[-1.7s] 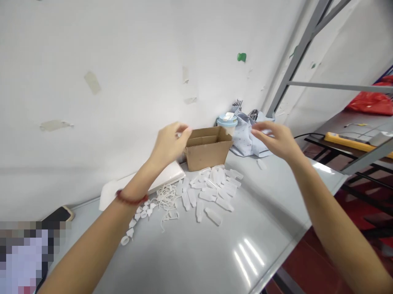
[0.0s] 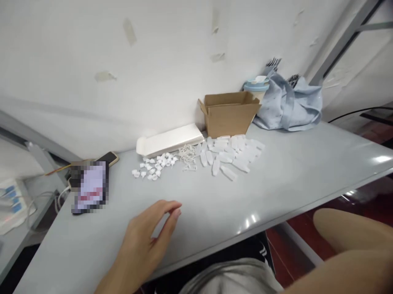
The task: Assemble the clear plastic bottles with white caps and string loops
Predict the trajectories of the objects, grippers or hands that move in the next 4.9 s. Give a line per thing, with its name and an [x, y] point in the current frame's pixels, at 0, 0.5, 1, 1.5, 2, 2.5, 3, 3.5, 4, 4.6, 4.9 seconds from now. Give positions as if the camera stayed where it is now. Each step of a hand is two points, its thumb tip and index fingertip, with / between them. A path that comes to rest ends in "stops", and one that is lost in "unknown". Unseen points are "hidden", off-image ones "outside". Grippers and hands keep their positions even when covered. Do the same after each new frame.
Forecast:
white cup with blue lid: [257, 90] [257, 90] [254, 98] [249, 102] stops
clear plastic bottle: hidden hidden hidden hidden hidden hidden hidden hidden [201, 162] [194, 178] [193, 179]
white needle cap: hidden hidden hidden [153, 178] [163, 180] [182, 186] hidden hidden hidden [186, 180] [184, 181]
left hand: [178, 216]/[182, 211] [164, 212]/[170, 210] [140, 197]/[143, 198] [150, 172]/[155, 176] [156, 179]/[162, 180] [165, 182]/[172, 180] [174, 182]/[180, 180] [188, 186]/[193, 175] [186, 186]/[191, 171] [180, 187]/[182, 189] [180, 188]/[182, 191]
right hand: [313, 178]/[251, 165] [254, 119]/[257, 116] [238, 118]/[241, 121] [212, 143]/[210, 144] [202, 173]/[194, 176] [204, 174]/[193, 174] [206, 167]/[201, 165] [211, 166]/[198, 163] [207, 161]/[201, 161] [198, 182]/[191, 174] [198, 184]/[191, 177]

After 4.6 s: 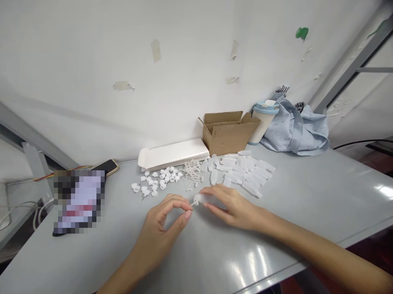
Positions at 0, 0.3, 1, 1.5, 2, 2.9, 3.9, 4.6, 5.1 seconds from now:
clear plastic bottle: [203, 199] [202, 201] [199, 213] [198, 215] [194, 217] [210, 194] [203, 213] [155, 244] [149, 247]
white needle cap: [195, 202] [193, 203] hidden hidden hidden [206, 187] [199, 204] [155, 228] [152, 229]
left hand: [188, 211]/[191, 213] [188, 212]/[190, 216] [192, 216]/[193, 217] [194, 217]/[194, 217] [193, 222]/[195, 217] [187, 209]/[196, 206] [202, 223]/[202, 201] [148, 255]/[160, 226] [141, 255]/[156, 223]
right hand: [208, 206]/[200, 194] [209, 207]/[201, 199] [209, 215]/[194, 210] [208, 219]/[193, 215] [209, 219]/[193, 215] [208, 195]/[210, 190] [201, 212]/[198, 204] [213, 194]/[210, 200] [213, 193]/[211, 198]

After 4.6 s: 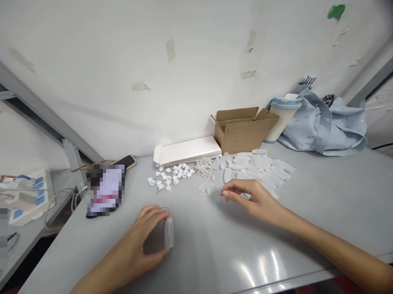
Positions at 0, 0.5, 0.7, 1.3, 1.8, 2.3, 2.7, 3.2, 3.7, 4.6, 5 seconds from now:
clear plastic bottle: [169, 234] [163, 237] [163, 239] [169, 231] stops
clear plastic bottle: hidden hidden hidden [236, 185] [237, 185] [231, 184] [222, 192] [219, 193] [220, 201] [221, 200] [219, 208]
left hand: [162, 243]/[173, 218] [156, 243]/[169, 216] [155, 243]/[169, 214] [188, 197]/[195, 195] [191, 205]/[210, 197] [195, 203]/[209, 194] [205, 204]/[212, 187] [205, 209]/[214, 190] [207, 215]/[216, 195] [208, 219]/[224, 207] [217, 218]/[216, 195]
right hand: [224, 192]/[222, 197] [225, 191]/[222, 196] [227, 185]/[225, 191] [235, 174]/[231, 178] [247, 180]/[234, 186] [244, 181]/[230, 186] [229, 200]/[220, 188] [227, 203]/[217, 186] [224, 210]/[209, 190] [224, 204]/[217, 195] [225, 209]/[216, 202]

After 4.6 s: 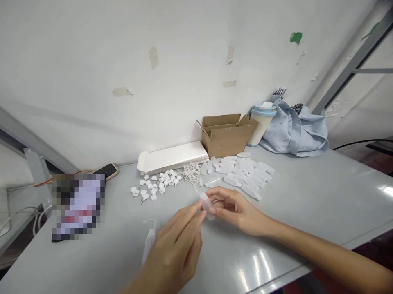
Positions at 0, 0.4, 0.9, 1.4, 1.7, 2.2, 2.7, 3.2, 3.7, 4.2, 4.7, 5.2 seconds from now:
clear plastic bottle: [208, 207] [206, 215] [210, 221] [210, 220] [208, 219] [207, 218] [192, 234] [165, 244] [160, 246] [157, 246] [157, 244] [160, 235]
left hand: [195, 228]/[210, 214] [205, 225]/[203, 201] [206, 231]/[209, 203] [203, 226]/[212, 206] [204, 227]/[210, 209] [203, 226]/[207, 203] [188, 243]/[196, 217] [160, 256]/[167, 226] [156, 255]/[166, 229] [148, 260]/[161, 226] [155, 255]/[162, 223] [157, 245]/[162, 217]
right hand: [210, 210]/[204, 201] [211, 216]/[202, 208] [212, 212]/[198, 215] [211, 207]/[202, 211] [209, 207]/[200, 209] [205, 212]/[201, 211] [209, 209]/[205, 206] [218, 192]/[213, 189] [220, 187]/[216, 186] [219, 188]/[216, 186] [219, 187]/[217, 185] [224, 179]/[220, 179]

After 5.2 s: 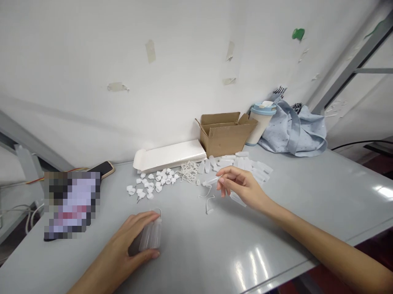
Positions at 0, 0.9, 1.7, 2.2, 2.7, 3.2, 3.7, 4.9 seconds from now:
clear plastic bottle: hidden [220, 181] [197, 204] [197, 209] [199, 217] [197, 213] [198, 214] [166, 230]
left hand: [152, 244]/[158, 216] [206, 191]/[206, 198] [182, 212]/[183, 211] [183, 218]/[189, 210] [189, 219]/[191, 213] [184, 218]/[182, 201] [195, 227]/[201, 211] [167, 241]/[170, 217]
right hand: [221, 179]/[217, 178] [221, 184]/[208, 179] [207, 208]/[197, 199] [206, 214]/[195, 207] [202, 228]/[190, 210] [200, 224]/[189, 205] [197, 223]/[198, 210] [210, 198]/[204, 192]

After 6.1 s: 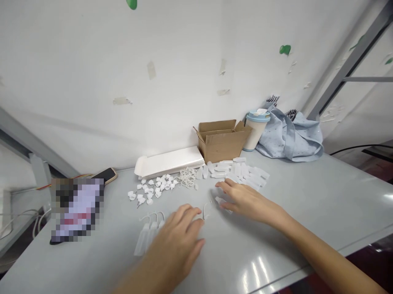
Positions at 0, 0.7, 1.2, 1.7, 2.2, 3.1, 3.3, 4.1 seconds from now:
clear plastic bottle: [223, 203] [205, 220] [203, 218] [202, 212] [202, 214] [200, 222] [200, 217] [169, 229]
left hand: [196, 235]/[203, 225] [192, 215]/[194, 215] [194, 222]/[199, 220] [195, 229]/[201, 221] [193, 226]/[197, 214] [194, 226]/[203, 208] [195, 222]/[197, 204] [167, 236]/[174, 214]
right hand: [223, 202]/[219, 193] [205, 228]/[199, 219] [202, 225]/[194, 209] [203, 216]/[194, 204] [205, 212]/[196, 204] [199, 222]/[192, 209] [201, 215]/[195, 211] [203, 206]/[200, 205]

